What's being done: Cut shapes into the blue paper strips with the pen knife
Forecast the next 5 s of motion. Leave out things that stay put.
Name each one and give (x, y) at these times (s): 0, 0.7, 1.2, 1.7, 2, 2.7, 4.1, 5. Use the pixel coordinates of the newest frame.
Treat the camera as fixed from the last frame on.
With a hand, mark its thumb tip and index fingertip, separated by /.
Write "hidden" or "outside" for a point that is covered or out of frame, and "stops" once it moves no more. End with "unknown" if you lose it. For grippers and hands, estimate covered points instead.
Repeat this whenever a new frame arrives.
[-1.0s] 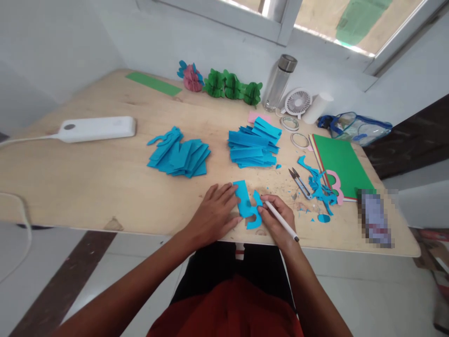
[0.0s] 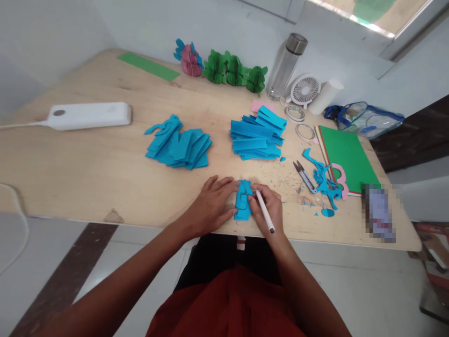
white pen knife: (265, 211) (251, 214) (246, 218) stops
right hand: (250, 196)/(249, 190) (249, 198)/(248, 185) (245, 206)/(238, 193) stops

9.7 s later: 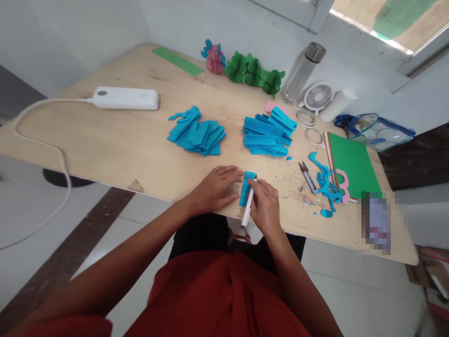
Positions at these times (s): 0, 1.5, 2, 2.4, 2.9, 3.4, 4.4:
white pen knife: (248, 205) (248, 205) (248, 206) (248, 205) (248, 204) (248, 206) (270, 177)
right hand: (254, 196)/(245, 182) (254, 196)/(246, 182) (253, 196)/(246, 181) (253, 196)/(246, 181) (254, 196)/(245, 181) (253, 196)/(245, 181) (253, 171)/(252, 171)

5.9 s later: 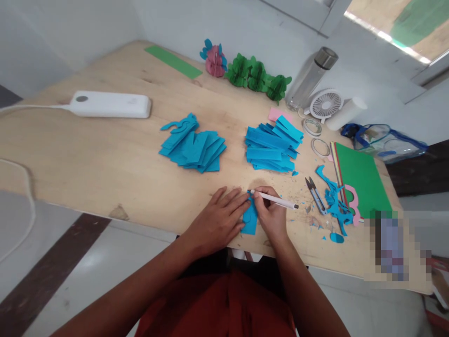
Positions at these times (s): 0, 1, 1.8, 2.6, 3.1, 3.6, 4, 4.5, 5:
white pen knife: (274, 199) (273, 200) (272, 203) (278, 211) (278, 214) (280, 217) (281, 221) (282, 226) (281, 227)
right hand: (256, 194)/(254, 194) (255, 195)/(253, 196) (257, 198)/(254, 197) (260, 204)/(258, 204) (261, 206)/(258, 206) (263, 209)/(260, 208) (265, 213)/(261, 212) (264, 217)/(260, 218) (261, 220)/(258, 219)

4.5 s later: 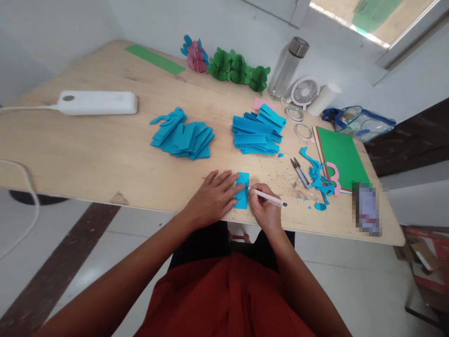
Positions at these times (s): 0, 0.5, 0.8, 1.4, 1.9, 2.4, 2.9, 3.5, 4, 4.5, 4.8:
white pen knife: (268, 197) (268, 198) (268, 197) (267, 198) (269, 203) (270, 206) (269, 207) (270, 210) (262, 217) (273, 217) (266, 218)
right hand: (252, 190)/(249, 192) (250, 194)/(248, 194) (250, 192)/(248, 193) (250, 194)/(247, 196) (252, 196)/(249, 197) (254, 199)/(251, 200) (254, 201)/(251, 204) (256, 204)/(252, 206) (250, 207)/(245, 197) (253, 210)/(248, 205) (245, 213)/(244, 214)

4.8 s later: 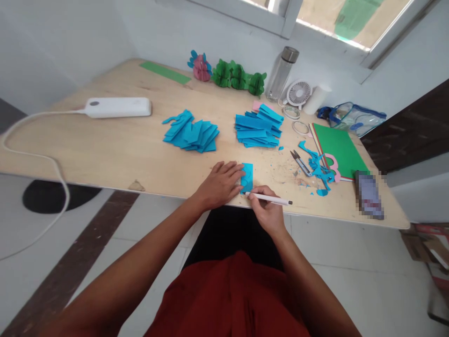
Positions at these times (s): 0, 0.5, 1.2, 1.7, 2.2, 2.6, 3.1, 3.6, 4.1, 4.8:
right hand: (250, 195)/(250, 197) (250, 193)/(248, 197) (250, 194)/(247, 198) (252, 194)/(250, 197) (250, 193)/(247, 197) (249, 193)/(247, 197) (249, 193)/(247, 197) (253, 192)/(251, 196) (255, 192)/(253, 195) (259, 190)/(257, 193)

